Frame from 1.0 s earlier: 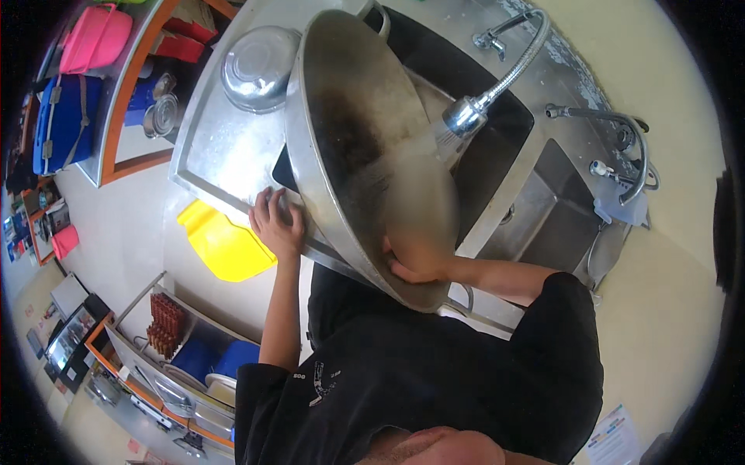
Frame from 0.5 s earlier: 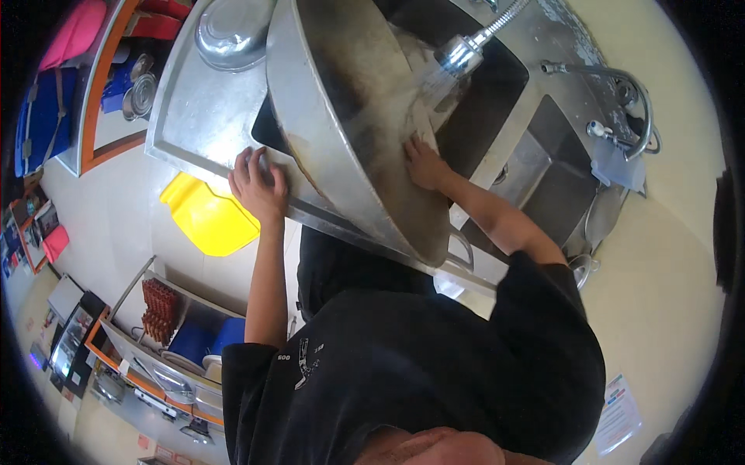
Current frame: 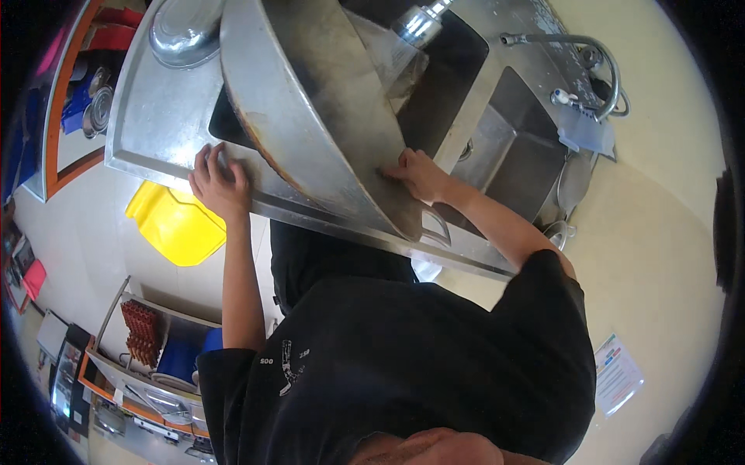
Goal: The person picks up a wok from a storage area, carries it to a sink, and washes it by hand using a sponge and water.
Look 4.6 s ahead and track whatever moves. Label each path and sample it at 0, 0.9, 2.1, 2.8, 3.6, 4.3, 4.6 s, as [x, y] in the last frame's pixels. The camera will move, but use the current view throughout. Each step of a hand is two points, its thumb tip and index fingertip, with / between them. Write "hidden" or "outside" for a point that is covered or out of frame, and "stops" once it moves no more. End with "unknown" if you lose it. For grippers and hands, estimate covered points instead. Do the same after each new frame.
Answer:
steel wool scrubber: [387, 173] [393, 201] outside outside outside hidden hidden
chrome flexible faucet spray head: [418, 26] [418, 26] [418, 26] [418, 26] outside [456, 62] [428, 35]
right hand: [403, 183]/[387, 174] [407, 198]/[395, 192] outside [310, 113]/[297, 85] outside [459, 38]/[437, 51] [422, 27]/[420, 22]

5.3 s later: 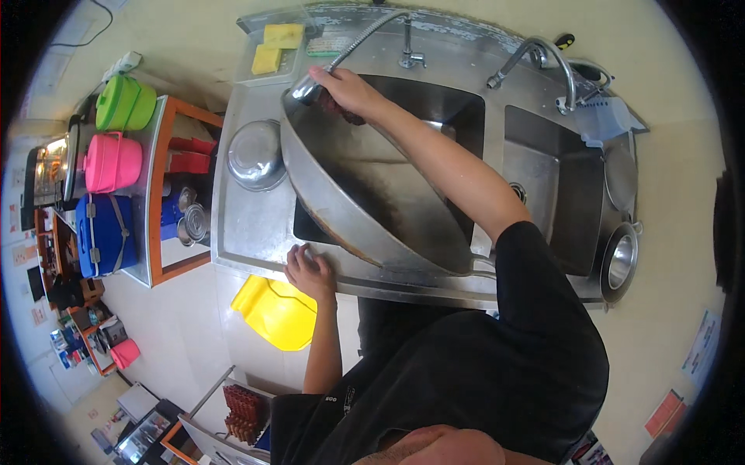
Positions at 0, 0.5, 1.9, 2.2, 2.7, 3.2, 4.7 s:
steel wool scrubber: [341, 110] [391, 138] [375, 284] [437, 290] [458, 285] [450, 285] [373, 195]
chrome flexible faucet spray head: [307, 90] [327, 117] [369, 135] [369, 135] [369, 135] [369, 135] hidden
left hand: [315, 257]/[306, 247] [309, 261]/[294, 256] [307, 291]/[292, 288] [309, 288]/[295, 285] [311, 278]/[297, 274] [315, 256]/[306, 246] [317, 248]/[310, 244]
right hand: [311, 71]/[316, 93] [346, 83]/[346, 120] [416, 285]/[396, 266] [453, 279]/[433, 276] [467, 281]/[452, 279] [466, 294]/[460, 289] [388, 185]/[371, 188]

